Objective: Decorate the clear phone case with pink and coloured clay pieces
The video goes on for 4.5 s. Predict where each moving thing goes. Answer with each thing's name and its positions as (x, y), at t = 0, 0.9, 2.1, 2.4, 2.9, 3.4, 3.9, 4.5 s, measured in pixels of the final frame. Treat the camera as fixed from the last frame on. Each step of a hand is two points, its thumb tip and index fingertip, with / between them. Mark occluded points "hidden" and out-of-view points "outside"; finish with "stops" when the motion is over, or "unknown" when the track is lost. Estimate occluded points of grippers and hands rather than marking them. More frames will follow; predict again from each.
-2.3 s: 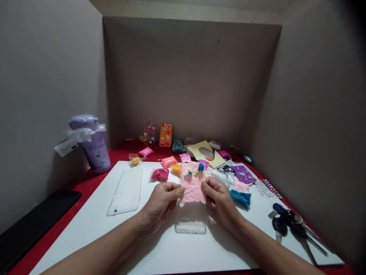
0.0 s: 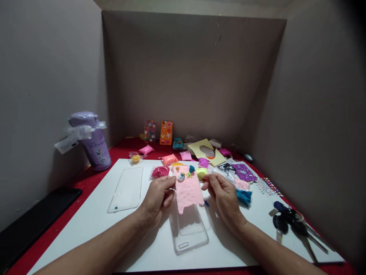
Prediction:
clear phone case with pink clay: (189, 206) (185, 199) (191, 209) (193, 209) (193, 209) (186, 210) stops
blue sculpting tool: (206, 203) (200, 192) (209, 173) (208, 173) (209, 173) (201, 177) (204, 175) (199, 178)
left hand: (177, 176)/(177, 186) (175, 175)/(172, 184) (178, 189)/(179, 194) (178, 188)/(178, 185) (173, 184)/(175, 183) (170, 186)/(174, 186) (178, 180)/(176, 188) (178, 173)/(176, 184)
right hand: (209, 174)/(204, 179) (207, 195)/(203, 198) (208, 179)/(207, 182) (207, 179)/(207, 182) (209, 181)/(208, 183) (204, 185)/(202, 190) (205, 180)/(204, 185) (205, 185)/(203, 189)

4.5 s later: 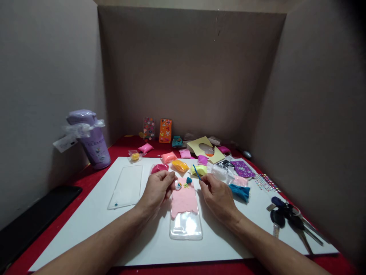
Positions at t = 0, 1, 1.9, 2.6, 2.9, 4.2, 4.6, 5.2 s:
left hand: (178, 170)/(175, 181) (176, 169)/(175, 179) (178, 170)/(174, 182) (191, 184)/(185, 194) (194, 186)/(187, 201) stops
right hand: (204, 182)/(202, 185) (205, 184)/(201, 186) (205, 184)/(203, 181) (197, 192)/(191, 187) (193, 198)/(187, 192) (193, 195)/(190, 192) (193, 195)/(190, 193) (194, 194)/(192, 196)

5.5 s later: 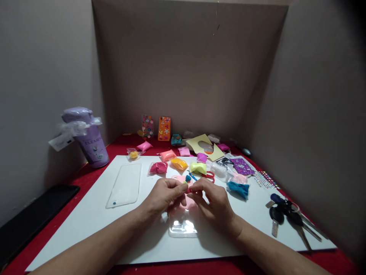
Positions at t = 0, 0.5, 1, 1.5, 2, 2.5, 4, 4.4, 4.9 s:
left hand: (192, 185)/(186, 198) (182, 172)/(181, 182) (192, 187)/(186, 197) stops

